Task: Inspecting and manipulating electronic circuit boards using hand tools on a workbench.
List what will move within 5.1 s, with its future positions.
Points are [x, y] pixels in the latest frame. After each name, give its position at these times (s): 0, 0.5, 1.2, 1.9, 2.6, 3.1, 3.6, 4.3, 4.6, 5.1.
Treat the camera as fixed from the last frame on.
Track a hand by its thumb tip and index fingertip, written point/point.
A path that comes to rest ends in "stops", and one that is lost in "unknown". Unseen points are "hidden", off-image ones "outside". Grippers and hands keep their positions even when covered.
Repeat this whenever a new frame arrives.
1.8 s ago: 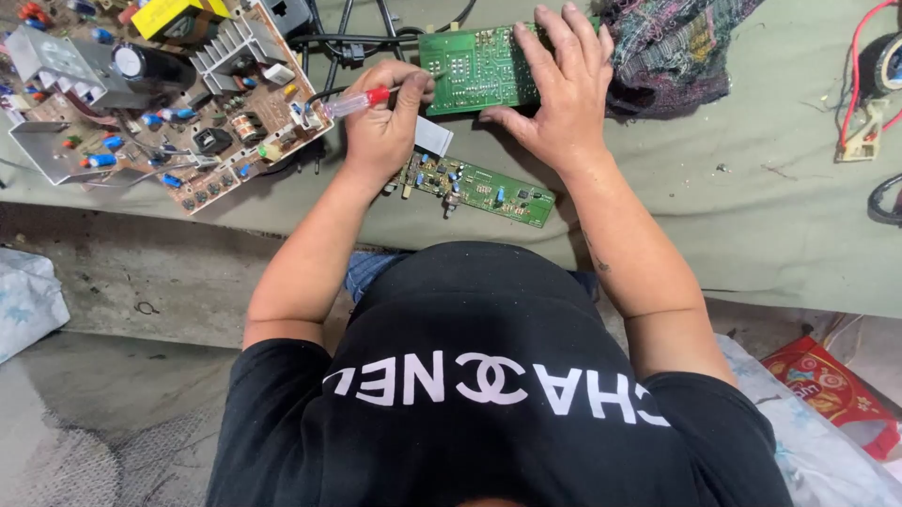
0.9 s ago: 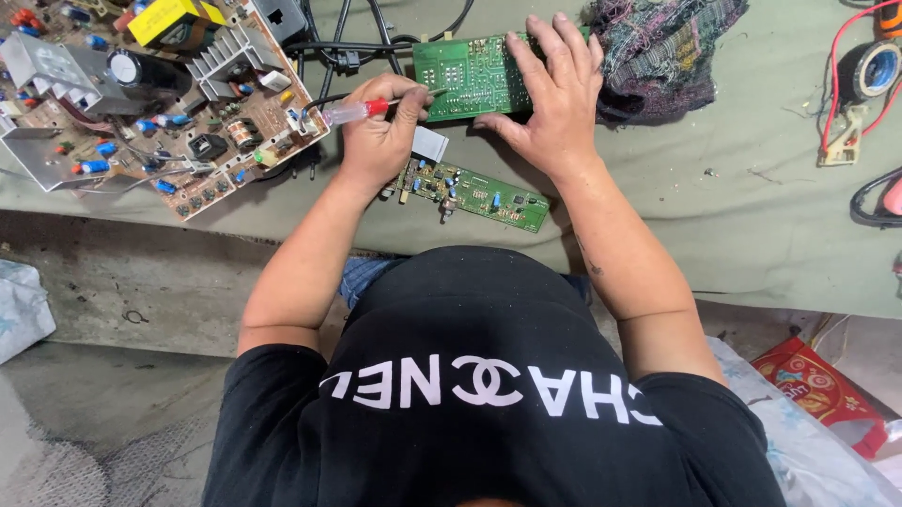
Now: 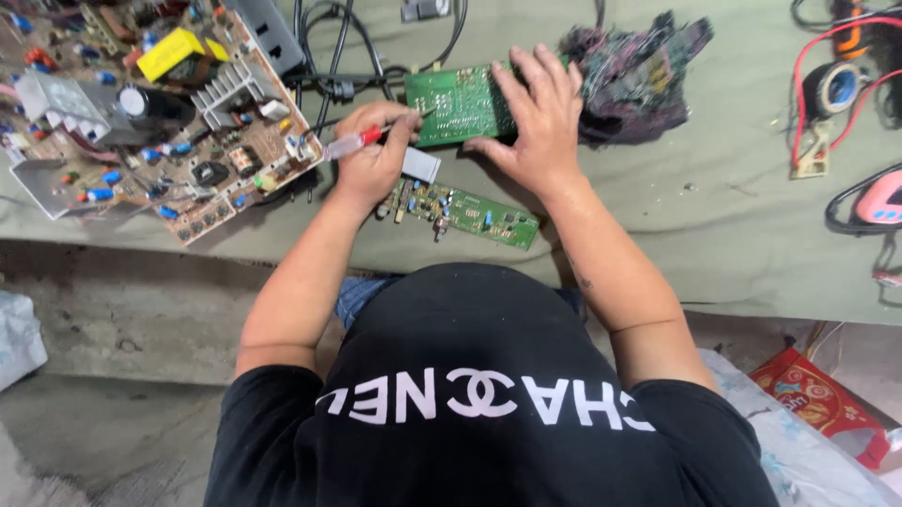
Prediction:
screwdriver with clear and red handle: [371, 137] [377, 136] [376, 137] [371, 136] [371, 130] [371, 136] [373, 138] [386, 142] [377, 154] [379, 157]
left hand: [413, 114]/[421, 124] [420, 112]/[426, 118] [417, 112]/[422, 120] [411, 115]/[419, 110] [417, 121]/[422, 127] [416, 121]/[424, 122] [418, 122]/[426, 124] [429, 136]/[431, 137] [421, 142]/[423, 142] [421, 143]/[423, 141]

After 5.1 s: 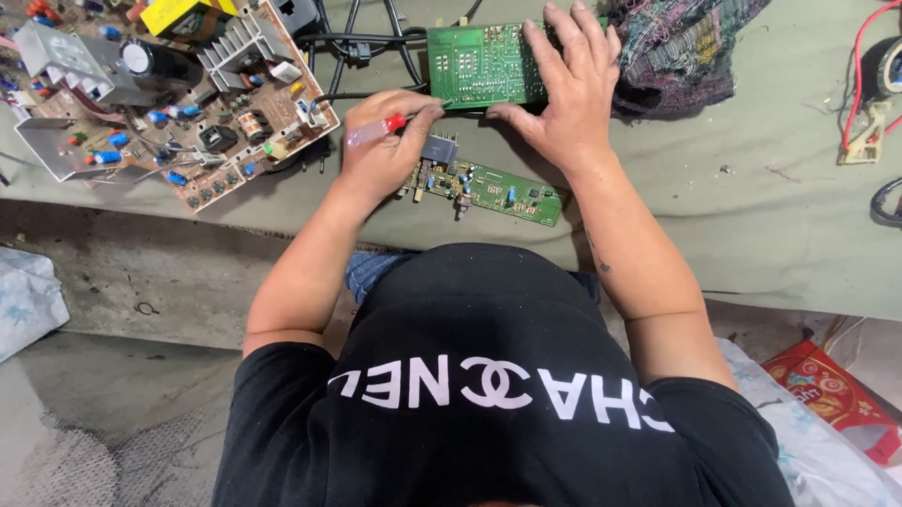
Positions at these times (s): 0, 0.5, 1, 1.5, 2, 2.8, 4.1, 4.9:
screwdriver with clear and red handle: [395, 124] [400, 128] [397, 122] [430, 95] [426, 79] [422, 70] [524, 149] [538, 142]
wide green circuit board: [495, 65] [502, 65] [504, 66] [505, 66] [504, 64] [501, 65] [531, 57] [514, 42]
left hand: [440, 110]/[442, 108] [444, 113]/[446, 113] [445, 106]/[446, 100] [473, 71]/[479, 72] [475, 75]/[476, 74] [473, 60]/[476, 70] [510, 111]/[512, 86] [492, 92]/outside
right hand: [486, 109]/[527, 25] [486, 111]/[527, 27] [489, 112]/[531, 27] [494, 116]/[533, 26] [487, 110]/[534, 23] [486, 111]/[532, 25] [504, 166]/[502, 134] [511, 144]/[526, 139]

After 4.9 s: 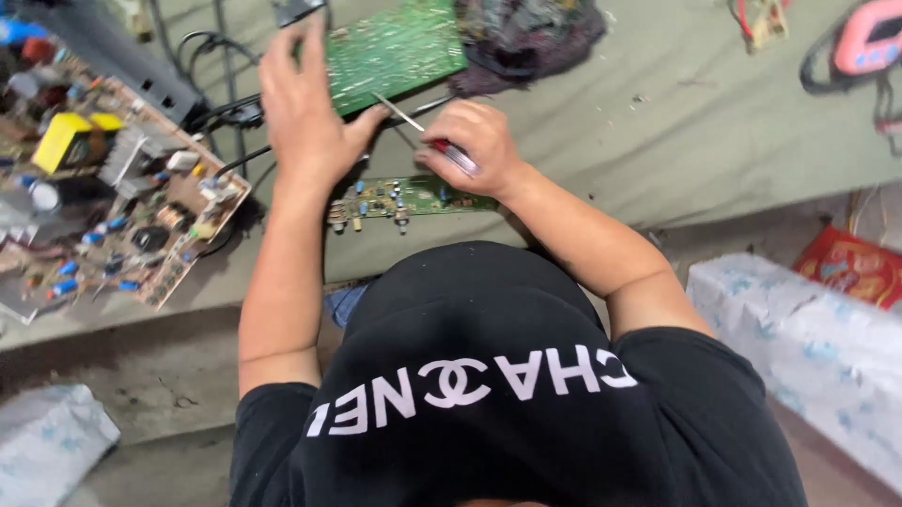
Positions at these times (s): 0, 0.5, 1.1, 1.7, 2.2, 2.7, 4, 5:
left hand: [387, 107]/[320, 15] [383, 101]/[325, 33] [384, 101]/[327, 36] [383, 102]/[326, 36] stops
right hand: [411, 152]/[424, 141] [415, 133]/[405, 109] [415, 140]/[405, 112] [424, 130]/[413, 114] [425, 132]/[415, 123] [416, 139]/[406, 130] [410, 154]/[401, 143] [431, 139]/[420, 133]

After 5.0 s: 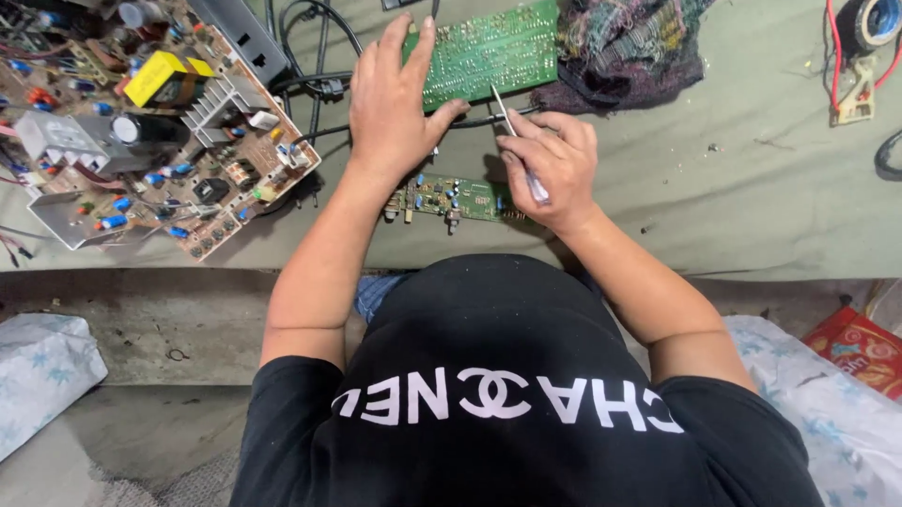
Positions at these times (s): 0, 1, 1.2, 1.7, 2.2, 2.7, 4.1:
screwdriver with clear and red handle: [523, 152] [507, 161] [505, 159] [503, 156] [517, 159] [513, 158] [483, 127]
right hand: [510, 149]/[500, 140] [495, 158]/[487, 148] [491, 160]/[485, 148] [488, 152]/[482, 141] [501, 156]/[496, 145] [499, 157]/[493, 146] [469, 125]/[461, 116]

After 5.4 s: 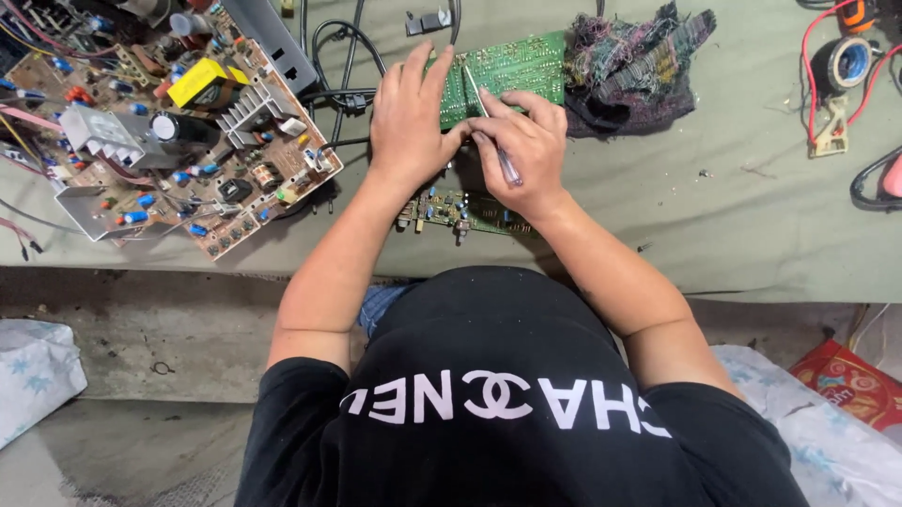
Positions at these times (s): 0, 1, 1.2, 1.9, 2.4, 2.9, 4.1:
screwdriver with clear and red handle: [495, 137] [489, 141] [483, 131] [484, 140] [481, 156] [499, 147] [500, 170]
right hand: [480, 131]/[471, 121] [473, 139]/[468, 128] [469, 128]/[466, 123] [471, 134]/[464, 130] [466, 154]/[463, 146] [483, 145]/[475, 144] [485, 167]/[477, 168]

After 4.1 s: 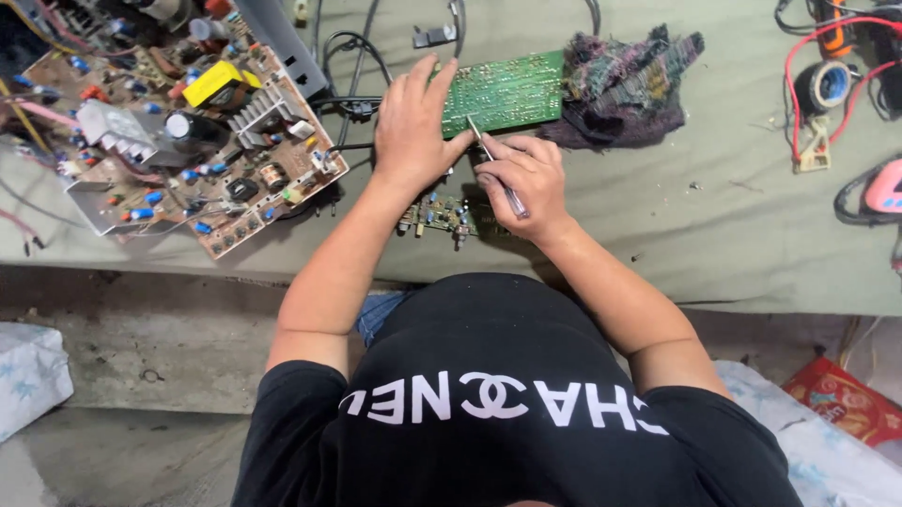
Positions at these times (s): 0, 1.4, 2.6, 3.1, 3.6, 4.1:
screwdriver with clear and red handle: [500, 175] [536, 144] [542, 136] [541, 135] [521, 155] [509, 155]
right hand: [486, 172]/[479, 173] [519, 140]/[516, 137] [525, 129]/[522, 128] [524, 131]/[521, 129] [506, 152]/[504, 151] [491, 152]/[489, 149]

